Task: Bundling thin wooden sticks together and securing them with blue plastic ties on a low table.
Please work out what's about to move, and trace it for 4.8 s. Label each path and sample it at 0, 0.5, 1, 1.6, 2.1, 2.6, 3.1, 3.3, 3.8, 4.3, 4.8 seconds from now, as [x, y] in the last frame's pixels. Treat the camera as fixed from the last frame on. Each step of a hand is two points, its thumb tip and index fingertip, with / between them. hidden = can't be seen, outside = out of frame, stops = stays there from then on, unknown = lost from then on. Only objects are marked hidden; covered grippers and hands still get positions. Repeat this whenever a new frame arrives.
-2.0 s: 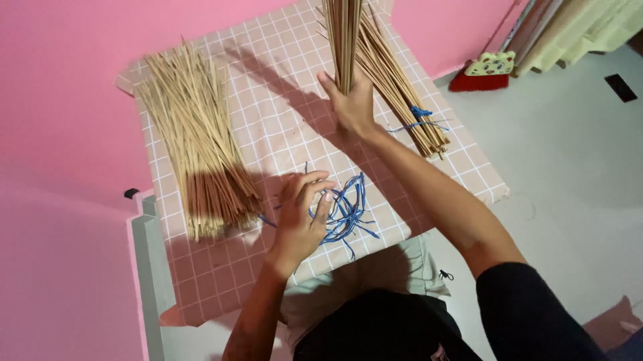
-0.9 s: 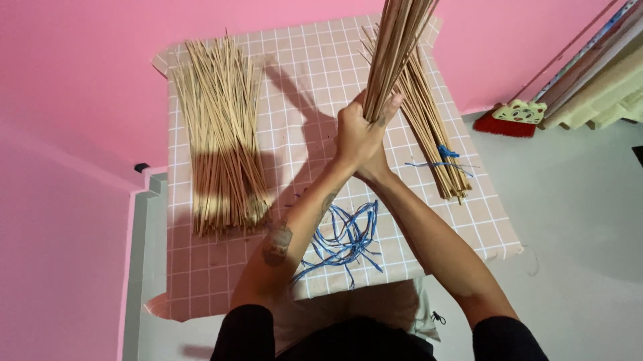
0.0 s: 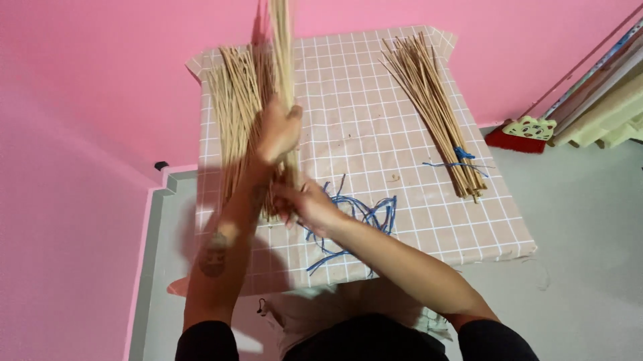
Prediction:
bundle of thin wooden sticks: [284, 95] [211, 94] [229, 116] [241, 124] hidden hidden hidden hidden hidden hidden hidden
bundle of thin wooden sticks: [431, 120] [431, 120] [431, 120] [431, 120] [431, 120] [431, 120] [419, 111] [406, 109] [362, 109] stops
thin blue plastic tie: [453, 164] [453, 164] [453, 164] [453, 164] [453, 164] [453, 164] [407, 159] [391, 157] [355, 154] stops
left hand: [305, 109]/[294, 107] [216, 91]/[210, 93] [244, 133]/[230, 128] [257, 137]/[241, 127] [263, 138]/[242, 127] [250, 127]/[224, 120] [333, 128]/[314, 103] [343, 129]/[327, 102] [344, 162]/[345, 148] [349, 159]/[350, 153] [354, 155]/[353, 152]
right hand: [277, 185]/[277, 188] [259, 237]/[247, 243] [264, 170]/[284, 155] [261, 171]/[271, 159] [259, 176]/[276, 156] [300, 163]/[309, 159] [414, 164]/[428, 151] [402, 167]/[417, 152] [348, 154]/[356, 143] [362, 158]/[359, 152] [358, 151]/[362, 149]

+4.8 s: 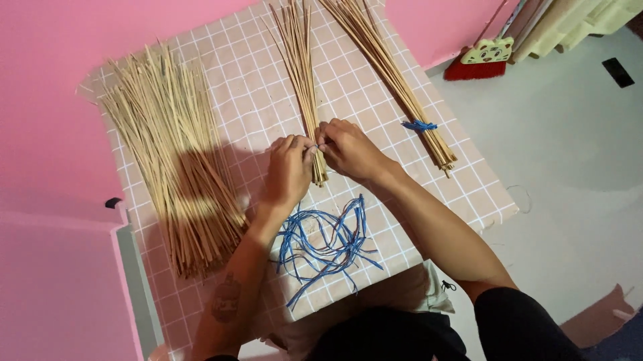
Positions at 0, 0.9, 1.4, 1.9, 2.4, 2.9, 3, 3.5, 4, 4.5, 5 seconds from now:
thin blue plastic tie: [316, 146] [314, 150] [317, 153] [320, 156] [317, 156] [315, 140] [315, 136] [311, 133] [313, 134] [320, 144] [324, 141]
left hand: [315, 152]/[313, 150] [316, 153]/[314, 149] [313, 158]/[312, 153] [315, 158]/[313, 154] [314, 158]/[313, 153] [306, 148]/[305, 148] [304, 145]/[303, 144] [293, 134]/[299, 131] [292, 136]/[293, 134] [299, 143]/[301, 142] [302, 140]/[302, 138]
right hand: [318, 149]/[321, 144] [315, 150]/[320, 147] [318, 156]/[323, 153] [325, 159]/[327, 157] [320, 158]/[324, 156] [329, 138]/[327, 135] [326, 134]/[324, 131] [327, 134]/[324, 126] [326, 123]/[327, 113] [327, 138]/[325, 136] [327, 141]/[327, 113]

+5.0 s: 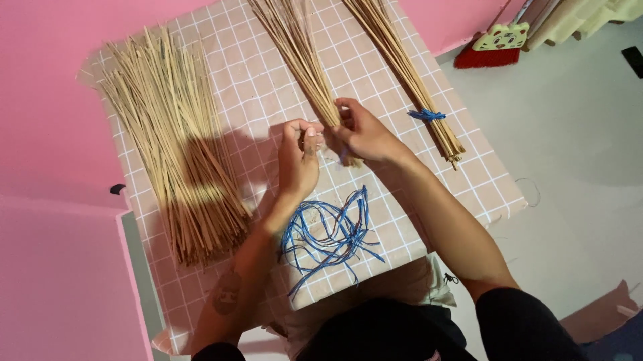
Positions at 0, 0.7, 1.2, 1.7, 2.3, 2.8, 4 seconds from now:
bundle of thin wooden sticks: [313, 80] [313, 84] [309, 84] [295, 96] stops
thin blue plastic tie: [332, 130] [335, 130] [333, 132] [324, 141] [321, 142] [313, 138] [315, 136]
left hand: [309, 129]/[309, 127] [329, 142]/[325, 128] [333, 138]/[327, 136] [316, 144]/[317, 143] [317, 143]/[318, 139] [324, 143]/[318, 140] [308, 135]/[300, 124]
right hand: [334, 131]/[335, 101] [341, 109]/[324, 116] [339, 108]/[316, 120] [342, 129]/[332, 118] [322, 148]/[327, 143] [323, 135]/[324, 136] [328, 135]/[331, 141]

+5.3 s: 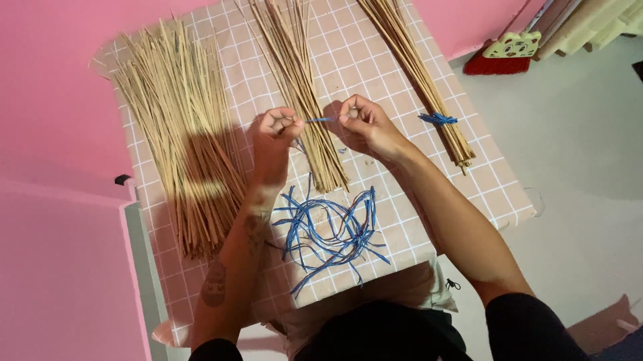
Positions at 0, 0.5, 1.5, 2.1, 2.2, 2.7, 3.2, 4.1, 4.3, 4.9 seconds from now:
bundle of thin wooden sticks: [303, 100] [303, 100] [310, 94] [312, 82] [314, 72] [340, 59] [322, 67] [160, 135] [179, 132] hidden
thin blue plastic tie: [320, 120] [259, 104] hidden hidden hidden hidden hidden hidden hidden hidden
left hand: [301, 121]/[294, 112] [274, 142]/[248, 124] [333, 250]/[324, 227] [322, 255]/[315, 229] [321, 254]/[314, 231] [313, 260]/[312, 244] [320, 247]/[326, 235] [179, 115]/[184, 113] [194, 123]/[193, 122] [188, 115]/[139, 115]
right hand: [342, 120]/[342, 115] [316, 143]/[329, 119] [307, 101]/[322, 94] [305, 114]/[327, 91] [309, 83]/[330, 91] [316, 33]/[331, 31] [309, 105]/[316, 105] [192, 203]/[198, 188] [202, 208]/[209, 210] [199, 198]/[227, 142]

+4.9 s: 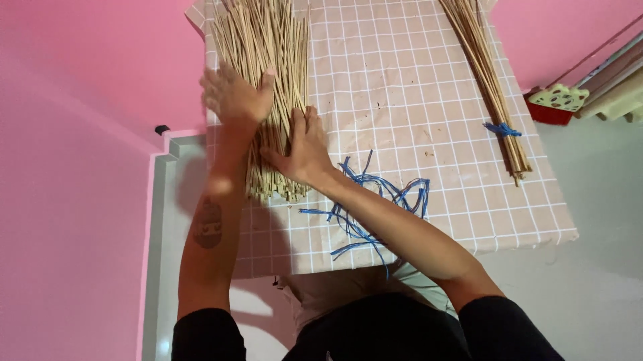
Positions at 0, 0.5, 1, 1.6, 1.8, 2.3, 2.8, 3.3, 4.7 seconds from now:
bundle of thin wooden sticks: [489, 88] [489, 88] [489, 88] [488, 87] [471, 90] [404, 85] [406, 88] [411, 84] [424, 72]
wide blue plastic tie: [502, 129] [502, 129] [502, 129] [474, 134] [467, 135] [395, 132] [397, 137] [399, 129] [426, 117]
left hand: [266, 73]/[219, 62] [275, 84]/[242, 84] [274, 86]/[239, 85] [385, 175]/[377, 146] [406, 169]/[398, 146] [388, 143]/[395, 118] [389, 133]/[390, 132] [394, 118]/[382, 104] [417, 105]/[419, 73]
right hand: [260, 152]/[297, 108] [265, 146]/[290, 112] [269, 139]/[303, 107] [471, 131]/[504, 111] [471, 120]/[472, 109] [397, 153]/[397, 123] [395, 158]/[390, 125] [396, 142]/[402, 138] [409, 134]/[418, 108]

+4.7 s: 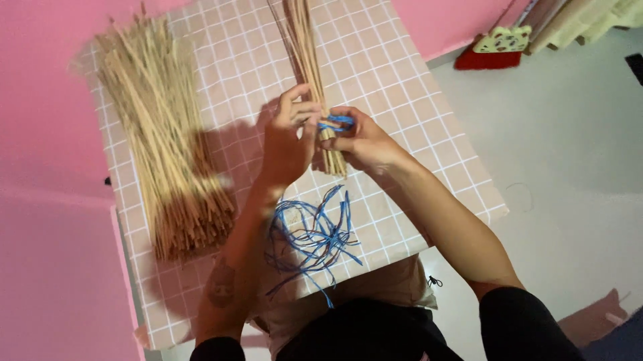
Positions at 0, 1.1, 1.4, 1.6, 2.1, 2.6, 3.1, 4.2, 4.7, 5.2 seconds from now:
bundle of thin wooden sticks: [312, 80] [308, 90] [312, 88] [311, 89] [314, 94] [309, 82] [306, 78] [313, 93] [311, 86] [321, 80]
wide blue plastic tie: [337, 122] [326, 134] [328, 135] [319, 137] [327, 141] [322, 126] [316, 116] [337, 133] [339, 136] [330, 141]
left hand: [315, 118]/[306, 84] [310, 133]/[312, 130] [300, 138]/[303, 147] [313, 144]/[314, 130] [320, 142]/[320, 138] [306, 133]/[308, 133] [306, 126]/[296, 112] [299, 152]/[296, 154] [306, 164]/[305, 163] [301, 165]/[305, 163]
right hand: [320, 147]/[328, 112] [333, 141]/[333, 135] [339, 125]/[334, 127] [329, 142]/[331, 133] [330, 145]/[334, 140] [332, 127]/[335, 129] [330, 115]/[331, 99] [362, 90]/[375, 109] [295, 107]/[332, 82] [315, 102]/[336, 93]

